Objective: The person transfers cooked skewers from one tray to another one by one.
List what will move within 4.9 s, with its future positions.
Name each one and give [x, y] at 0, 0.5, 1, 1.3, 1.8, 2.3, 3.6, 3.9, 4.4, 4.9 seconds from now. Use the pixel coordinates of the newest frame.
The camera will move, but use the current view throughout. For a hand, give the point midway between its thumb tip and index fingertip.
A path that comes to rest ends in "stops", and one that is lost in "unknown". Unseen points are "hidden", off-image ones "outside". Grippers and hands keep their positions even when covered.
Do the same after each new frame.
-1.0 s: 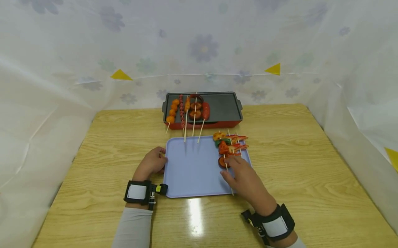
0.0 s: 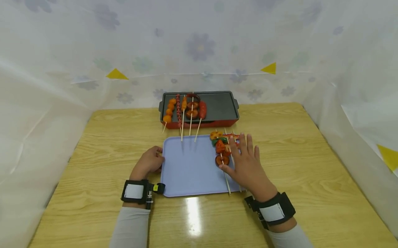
red sausage skewer: [202, 114] [202, 114] [202, 114] [202, 114] [202, 114] [203, 114] [211, 111] [213, 112] [214, 114] [217, 116]
right hand: [227, 153] [223, 139] [213, 133] [206, 131] [202, 127] [201, 127] [211, 132] [213, 135] [217, 135] [218, 138]

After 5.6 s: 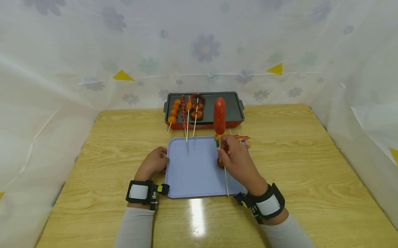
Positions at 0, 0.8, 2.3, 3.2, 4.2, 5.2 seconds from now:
red sausage skewer: [220, 122] [220, 129] [212, 150] stops
right hand: [220, 147] [221, 157] [218, 171] [220, 174] [220, 157] [251, 150]

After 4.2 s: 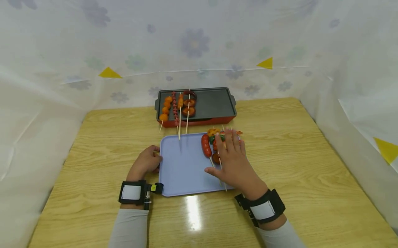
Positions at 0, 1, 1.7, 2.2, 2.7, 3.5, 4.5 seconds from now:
left hand: [162, 154] [162, 154] [162, 154] [162, 154] [167, 138] [184, 136] [197, 117]
right hand: [214, 153] [244, 146] [244, 149] stops

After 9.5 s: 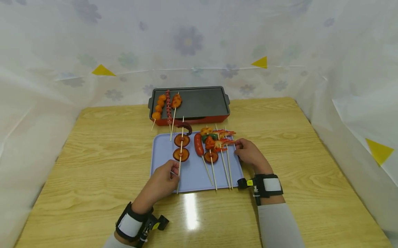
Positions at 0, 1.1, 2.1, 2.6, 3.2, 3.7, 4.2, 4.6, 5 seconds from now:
left hand: [181, 173] [186, 175] [158, 147] [162, 145] [185, 146] [182, 132] [178, 121] [179, 120] [176, 124]

